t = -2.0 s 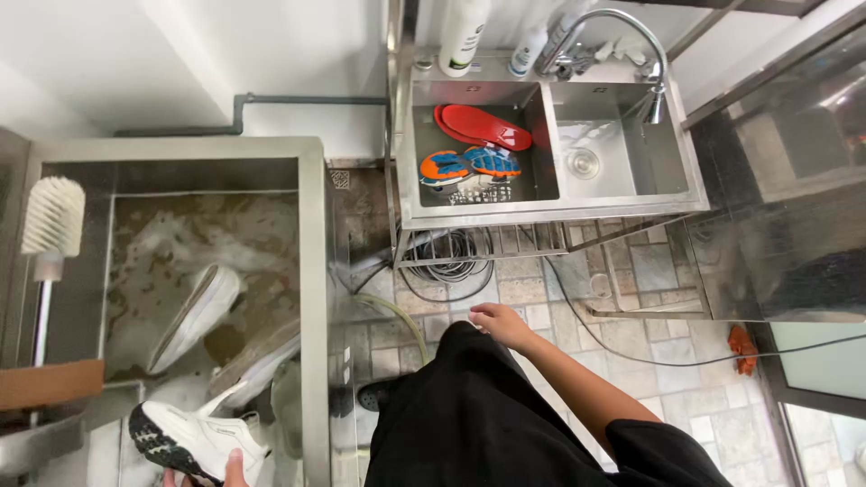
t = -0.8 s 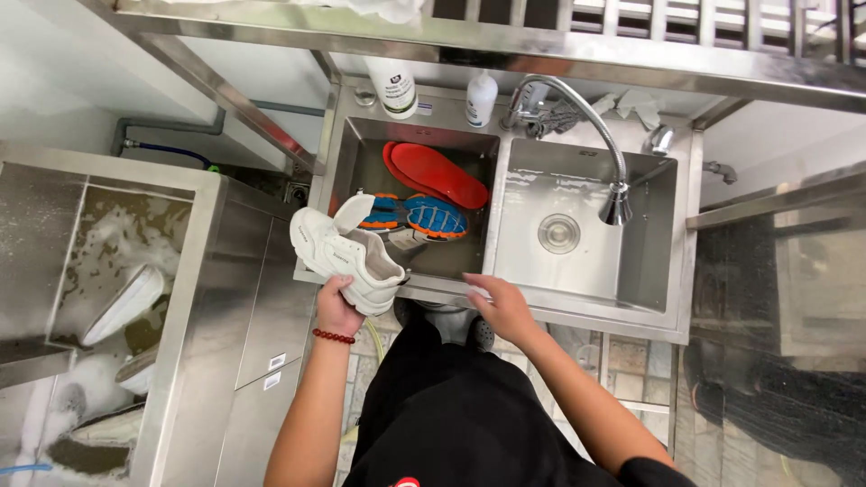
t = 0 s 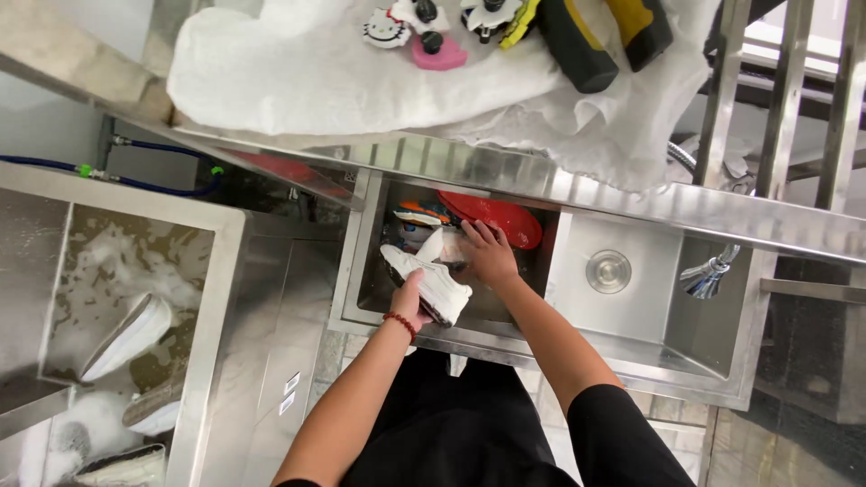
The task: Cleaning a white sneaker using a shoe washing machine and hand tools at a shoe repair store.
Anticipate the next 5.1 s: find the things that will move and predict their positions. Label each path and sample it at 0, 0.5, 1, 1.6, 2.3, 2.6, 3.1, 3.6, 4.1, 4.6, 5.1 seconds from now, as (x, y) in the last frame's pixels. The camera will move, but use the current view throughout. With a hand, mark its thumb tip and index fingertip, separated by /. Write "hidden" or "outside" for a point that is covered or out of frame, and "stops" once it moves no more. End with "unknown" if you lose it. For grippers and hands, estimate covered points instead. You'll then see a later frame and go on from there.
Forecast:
white sneaker with black sole: (426, 280) (426, 273) (440, 281) (440, 282) (445, 278) (447, 282) (437, 273) (432, 274) (430, 270) (437, 274) (435, 261)
blue and orange soled shoe: (430, 216) (492, 241) stops
left hand: (419, 269)/(429, 277) (427, 279)/(402, 280) (427, 267)/(417, 271) (418, 256)/(417, 261) (417, 248)/(423, 254) (428, 264)/(414, 268) (441, 276)/(402, 264) (425, 275)/(421, 281) (418, 267)/(411, 267) (417, 261)/(398, 249) (424, 254)/(411, 253)
right hand: (471, 267)/(460, 243) (452, 301)/(456, 283) (472, 302)/(469, 302) (473, 303)/(468, 298) (486, 288)/(486, 278) (477, 291)/(482, 280) (453, 272)/(463, 269) (447, 270)/(451, 268) (453, 284)/(449, 271) (461, 287)/(462, 286) (446, 281)/(452, 285)

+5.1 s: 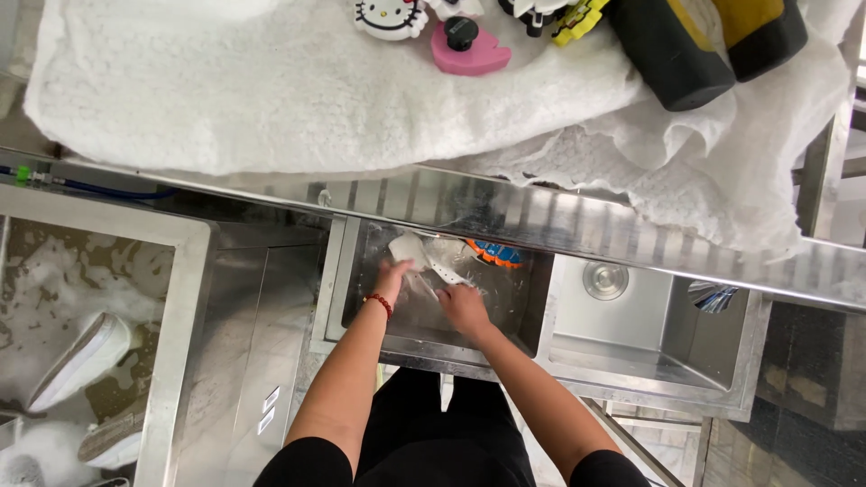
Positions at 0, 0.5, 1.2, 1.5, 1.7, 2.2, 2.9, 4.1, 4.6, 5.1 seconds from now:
white sneaker with black sole: (425, 271) (412, 283) (406, 278) (405, 283) (405, 283) (415, 286) (416, 291) (477, 306) (458, 292) (426, 285)
left hand: (413, 263)/(399, 261) (377, 254)/(396, 265) (379, 252)/(403, 259) (382, 257)/(402, 262) (379, 252)/(395, 259) (392, 257)/(398, 267) (391, 269)/(391, 283) (461, 335)/(460, 310) (411, 295)/(412, 272) (369, 276)/(395, 266)
right hand: (437, 293)/(443, 297) (427, 250)/(418, 253) (416, 251)/(391, 258) (412, 253)/(397, 271) (414, 260)/(396, 269) (438, 302)/(441, 299) (445, 308)/(448, 284) (487, 280)/(486, 270) (505, 284)/(514, 229) (506, 296)/(497, 266)

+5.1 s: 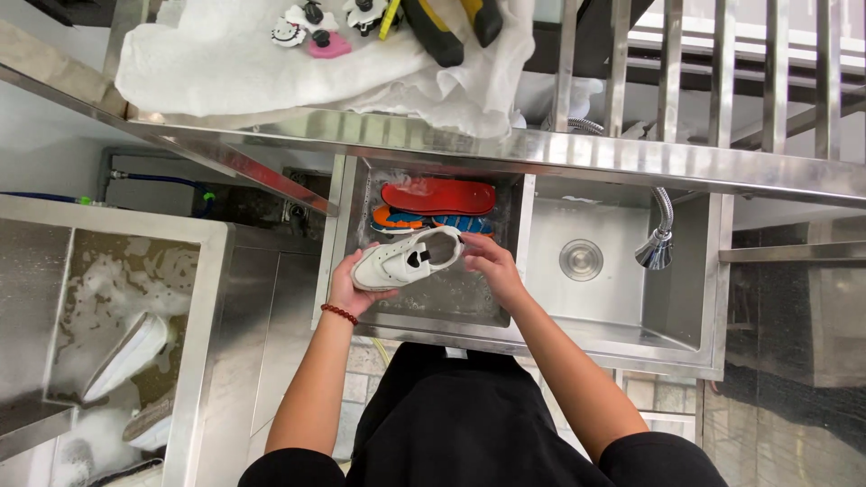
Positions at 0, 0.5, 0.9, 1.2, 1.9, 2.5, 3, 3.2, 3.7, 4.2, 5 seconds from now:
white sneaker with black sole: (406, 258) (407, 254) (424, 251) (436, 262) (487, 266) (573, 287) (552, 275) (547, 276) (548, 269) (552, 270) (564, 293)
left hand: (356, 251)/(379, 244) (395, 280)/(396, 263) (372, 248)/(376, 231) (381, 267)/(393, 250) (430, 263)/(453, 248) (559, 276)/(548, 250) (506, 281)/(509, 275) (502, 289)/(505, 282) (495, 304)/(497, 298) (490, 315)/(492, 308) (502, 315)/(501, 310)
right hand: (470, 259)/(462, 235) (488, 290)/(494, 279) (458, 292)/(460, 258) (471, 285)/(467, 255) (529, 327)/(526, 303) (572, 304)/(580, 290) (558, 301)/(559, 291) (565, 288)/(566, 284) (543, 294)/(547, 296) (548, 262)/(544, 263) (577, 268)/(584, 266)

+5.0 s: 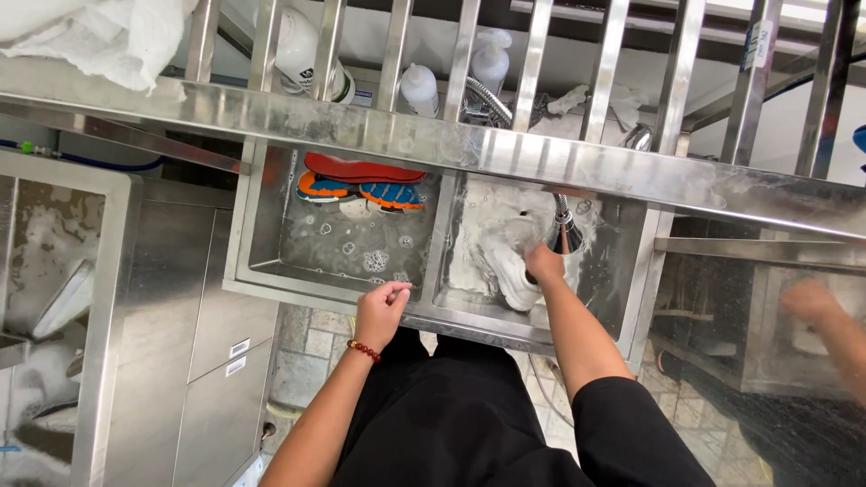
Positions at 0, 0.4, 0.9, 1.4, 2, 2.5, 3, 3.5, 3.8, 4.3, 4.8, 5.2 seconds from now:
white sneaker with black sole: (509, 272) (510, 254) (499, 247) (492, 253) (495, 241) (498, 256) (498, 254) (515, 255) (515, 254) (505, 249) (462, 268) (477, 256)
left hand: (406, 292)/(408, 287) (400, 299)/(402, 293) (394, 302)/(397, 296) (393, 306)/(395, 299) (397, 309)/(399, 300) (394, 307)/(396, 299) (391, 305)/(392, 298) (397, 286)/(401, 278) (392, 288)/(397, 279) (387, 287)/(393, 278) (413, 271)/(413, 221) (422, 242)/(442, 230)
right hand: (524, 247)/(534, 245) (525, 250)/(536, 245) (516, 252)/(524, 254) (514, 257)/(510, 252) (509, 266)/(524, 232) (500, 245)/(515, 245) (498, 254)/(510, 249) (508, 280)/(541, 253) (508, 282)/(547, 255) (494, 283)/(552, 251) (485, 297)/(505, 253) (522, 315)/(585, 268)

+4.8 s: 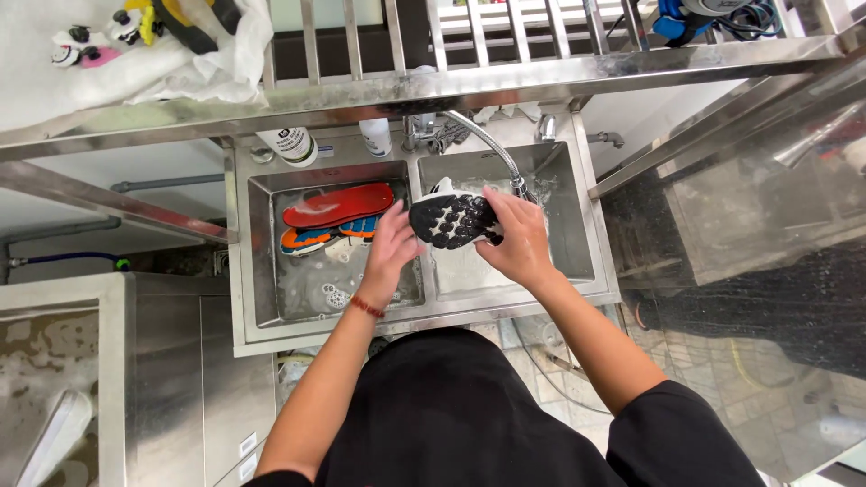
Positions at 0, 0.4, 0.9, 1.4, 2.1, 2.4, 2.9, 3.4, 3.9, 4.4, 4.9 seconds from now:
white sneaker with black sole: (456, 218) (461, 218) (470, 230) (498, 225) outside outside outside outside outside outside outside
left hand: (416, 242)/(403, 205) (416, 218)/(427, 209) (415, 230)/(430, 223) (453, 225)/(443, 215) outside outside outside outside outside outside outside
right hand: (480, 239)/(485, 189) (513, 247)/(543, 192) (508, 251)/(523, 206) (527, 242)/(537, 204) outside/(125, 466) outside outside outside outside outside outside

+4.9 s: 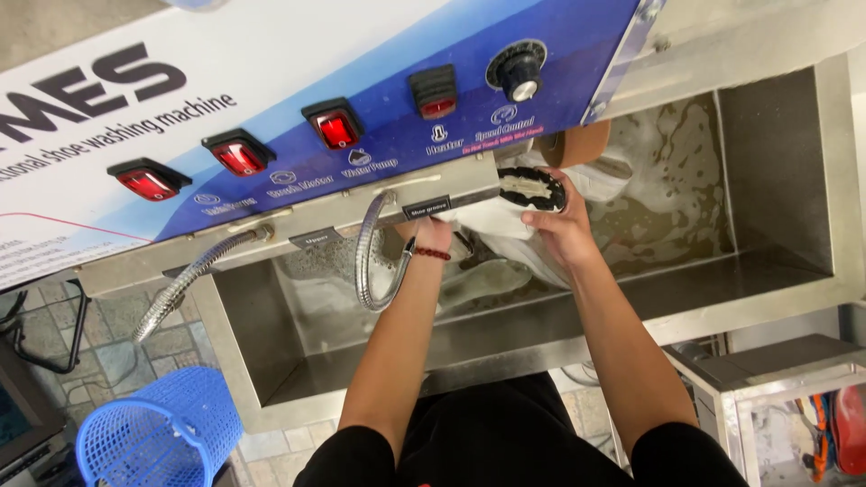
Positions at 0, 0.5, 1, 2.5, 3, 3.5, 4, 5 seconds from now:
white sneaker with black sole: (497, 203) (487, 209) (486, 206) (481, 219) (480, 212) (463, 221) (437, 229) (395, 244)
left hand: (413, 200)/(424, 191) (386, 199)/(398, 187) (387, 203)/(396, 191) (427, 228)/(413, 214) (425, 222)/(415, 210) (422, 233)/(390, 201) (406, 248)/(380, 226) (368, 253)/(345, 233)
right hand: (526, 218)/(537, 173) (510, 225)/(520, 172) (506, 220)/(516, 168) (511, 210)/(513, 166) (513, 201)/(515, 164) (507, 217)/(508, 175) (474, 221)/(468, 182) (434, 227)/(442, 198)

